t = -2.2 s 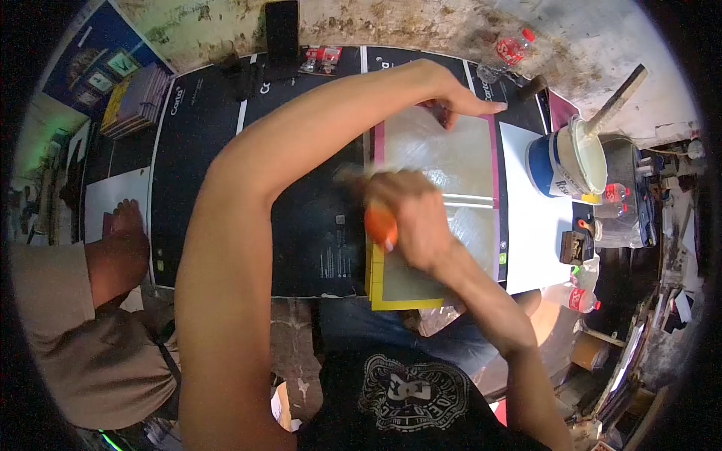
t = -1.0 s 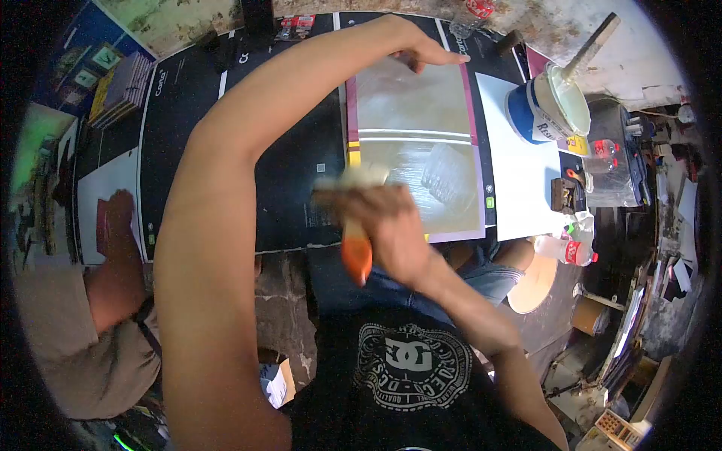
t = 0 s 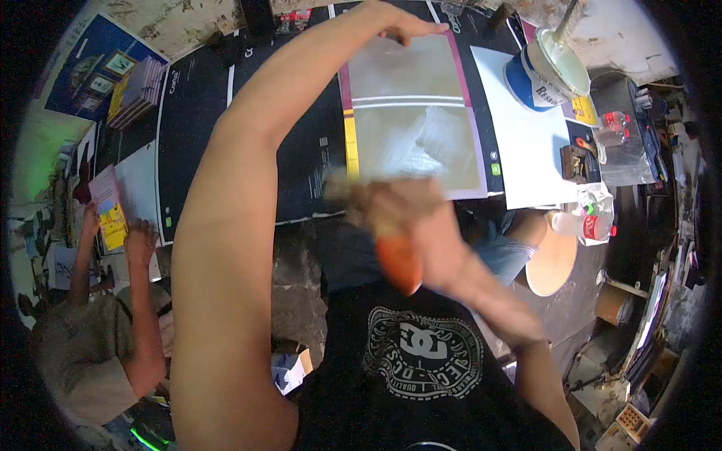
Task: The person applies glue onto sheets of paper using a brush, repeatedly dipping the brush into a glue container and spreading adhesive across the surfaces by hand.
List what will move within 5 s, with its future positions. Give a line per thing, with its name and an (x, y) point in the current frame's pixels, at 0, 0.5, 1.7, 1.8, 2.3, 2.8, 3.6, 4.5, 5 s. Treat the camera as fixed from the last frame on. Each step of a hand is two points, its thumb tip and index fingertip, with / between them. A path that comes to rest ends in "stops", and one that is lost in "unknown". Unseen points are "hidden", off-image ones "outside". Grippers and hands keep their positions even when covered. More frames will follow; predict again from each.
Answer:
wide brush with orange-tipped handle: (384, 225) (411, 227) (441, 125) (455, 177) (494, 180) (498, 160) (608, 218) (465, 59) (524, 57)
left hand: (446, 33)/(417, 36) (443, 30)/(406, 38) (457, 34)/(420, 32) (450, 39)/(414, 37) (447, 34)/(403, 38) (428, 29)/(400, 34) (398, 119)/(390, 113) (380, 154)/(369, 121) (375, 156)/(365, 120)
right hand: (381, 220)/(357, 192) (404, 218)/(383, 187) (452, 134)/(426, 120) (466, 187)/(439, 171) (507, 182)/(498, 173) (512, 169)/(493, 156) (585, 213)/(591, 197) (444, 53)/(452, 52) (503, 52)/(506, 50)

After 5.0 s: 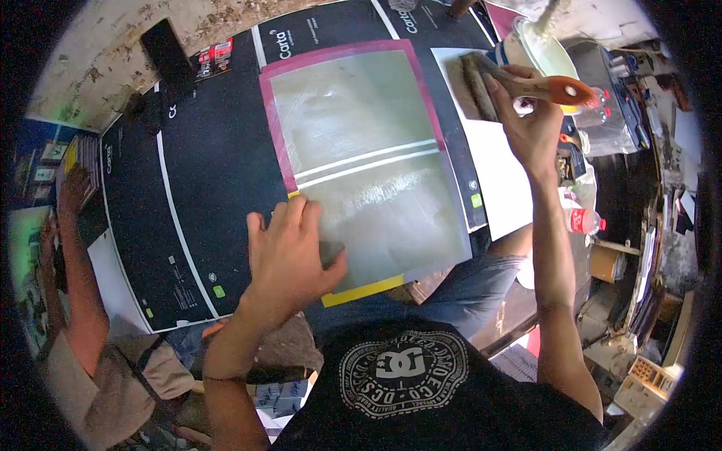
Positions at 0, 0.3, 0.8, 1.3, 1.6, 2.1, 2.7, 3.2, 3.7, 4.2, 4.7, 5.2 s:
wide brush with orange-tipped handle: (519, 88) (432, 12) (356, 23) (262, 59) (390, 13) (549, 132) (425, 227) (612, 254) (640, 154) (584, 51) (575, 56) (584, 46)
grey cover board with pink and yellow border: (368, 163) (368, 163) (368, 163) (368, 163) (368, 163) (368, 163) (346, 154) (311, 172) (187, 249) stops
right hand: (490, 83)/(493, 77) (424, 6)/outside unknown

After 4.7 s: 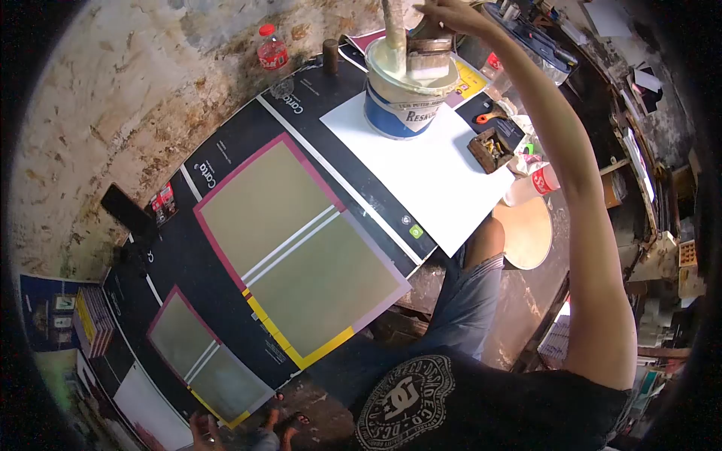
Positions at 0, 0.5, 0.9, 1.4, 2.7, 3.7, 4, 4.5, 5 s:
wide brush with orange-tipped handle: (430, 43) (427, 29) (261, 97) (349, 155) (513, 226) (259, 203) (266, 215) (387, 111) (581, 170)
grey cover board with pink and yellow border: (291, 244) (291, 244) (291, 244) (291, 244) (291, 244) (291, 244) (287, 253) (287, 269) (291, 240)
left hand: (209, 421)/(200, 415) (206, 433)/(195, 421) (271, 339)/(256, 322) (284, 318)/(273, 307) (295, 137)/(272, 130) (275, 325)/(283, 321) (280, 322)/(283, 317) (345, 306)/(336, 288) (365, 190)/(320, 188)
right hand: (418, 8)/(432, 23) (404, 6)/(421, 14) (247, 110)/(237, 80) (328, 148)/(341, 150) (523, 220)/(504, 205) (257, 219)/(246, 208) (280, 223)/(264, 221) (380, 124)/(364, 101) (568, 159)/(572, 141)

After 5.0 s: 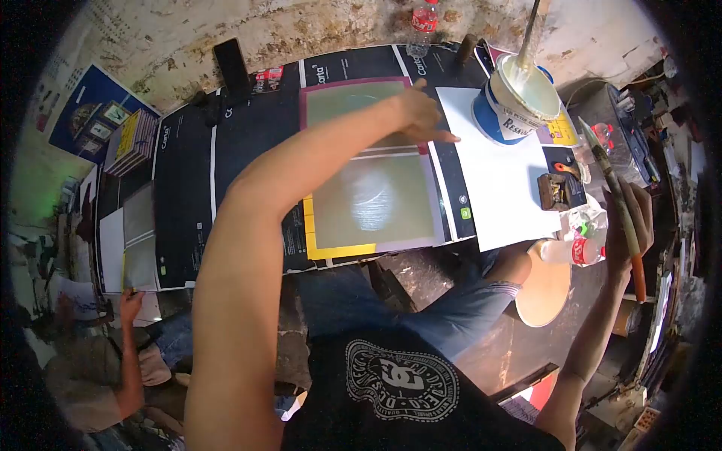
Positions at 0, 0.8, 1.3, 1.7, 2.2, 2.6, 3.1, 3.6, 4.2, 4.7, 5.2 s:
wide brush with orange-tipped handle: (618, 203) (507, 92) (588, 158) (482, 148) (471, 188) (452, 214) (498, 167) (406, 80) (434, 101) (491, 131) (445, 175)
left hand: (455, 143)/(418, 128) (274, 93)/(287, 113) (282, 94)/(324, 105) (279, 168)/(305, 155) (295, 201)/(312, 182) (298, 198)/(319, 186) (309, 196)/(333, 190) (319, 193)/(339, 192) (313, 192)/(331, 193) (292, 189)/(320, 192) (288, 213)/(314, 206)
right hand: (612, 191)/(619, 176) (521, 83)/(518, 74) (602, 159)/(594, 141) (478, 135)/(481, 129) (441, 181)/(451, 178) (436, 210)/(441, 203) (465, 169)/(475, 162) (383, 85)/(394, 74) (401, 97)/(411, 91) (479, 124)/(478, 134) (425, 168)/(431, 165)

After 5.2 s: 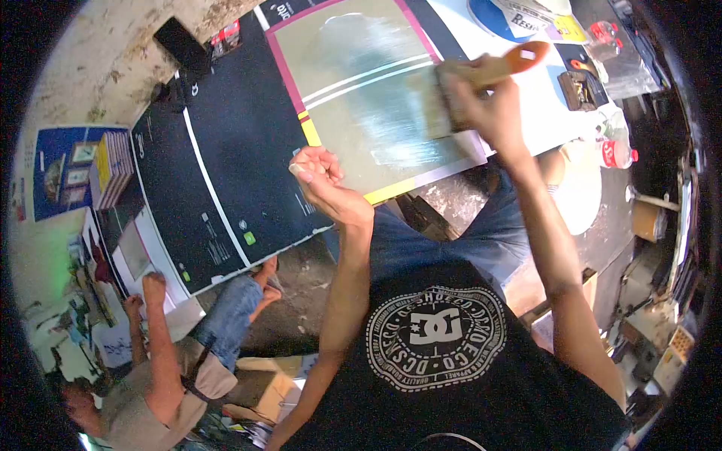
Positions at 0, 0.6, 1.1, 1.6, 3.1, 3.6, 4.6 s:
wide brush with orange-tipped handle: (474, 81) (529, 129) (483, 65) outside hidden outside outside
left hand: (292, 175)/(322, 155) (289, 180)/(325, 153) (313, 154)/(347, 145) (324, 163)/(345, 157) unknown
right hand: (449, 76)/(453, 72) (508, 118)/(518, 115) (465, 83)/(463, 60) outside unknown

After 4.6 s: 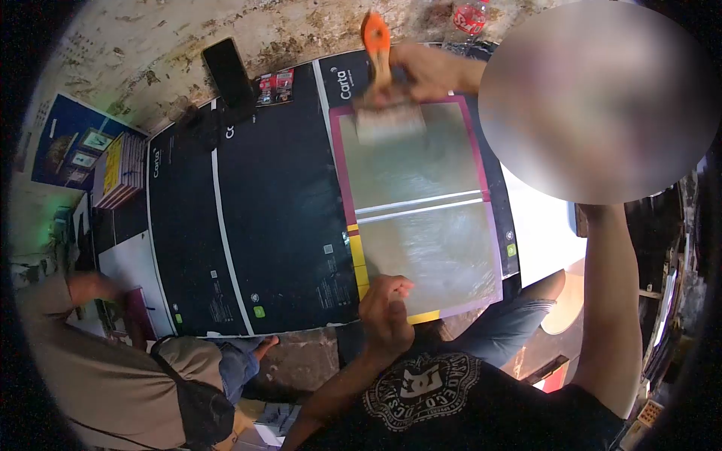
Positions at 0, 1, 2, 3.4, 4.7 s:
wide brush with orange-tipped handle: (384, 85) (397, 113) (508, 63) (552, 301) (618, 216)
left hand: (394, 299)/(406, 286) (391, 294)/(401, 292) (398, 303)/(408, 291) (395, 287)/(398, 287) (381, 255)/(397, 263)
right hand: (390, 93)/(381, 80) (392, 107)/(383, 97) (494, 81)/(495, 71) (557, 294)/(559, 291) (624, 207)/(619, 190)

